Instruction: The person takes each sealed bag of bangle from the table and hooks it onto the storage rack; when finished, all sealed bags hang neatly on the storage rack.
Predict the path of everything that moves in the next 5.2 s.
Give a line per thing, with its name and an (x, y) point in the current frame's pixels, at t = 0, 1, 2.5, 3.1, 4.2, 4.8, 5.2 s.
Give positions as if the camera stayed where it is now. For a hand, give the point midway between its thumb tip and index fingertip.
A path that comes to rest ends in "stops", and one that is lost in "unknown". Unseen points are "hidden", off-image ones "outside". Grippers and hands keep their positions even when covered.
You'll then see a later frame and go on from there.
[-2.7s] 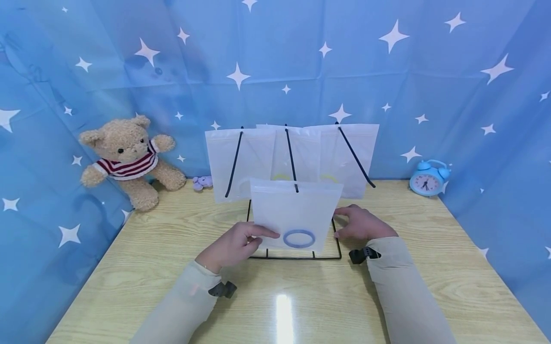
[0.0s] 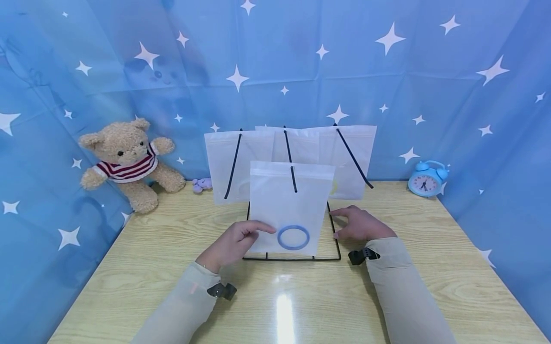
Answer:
translucent sealed bag with blue bangle: (289, 208) (287, 205) (285, 192) (285, 191) (286, 190) stops
left hand: (272, 234) (272, 229) (272, 225) (271, 224) stops

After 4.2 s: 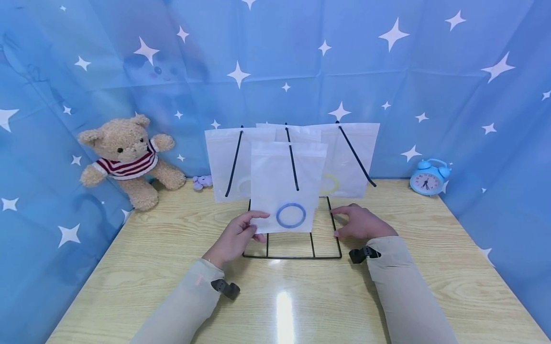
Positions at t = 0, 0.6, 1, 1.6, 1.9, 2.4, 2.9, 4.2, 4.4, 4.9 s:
translucent sealed bag with blue bangle: (287, 188) (286, 186) (286, 184) (286, 181) (285, 177) stops

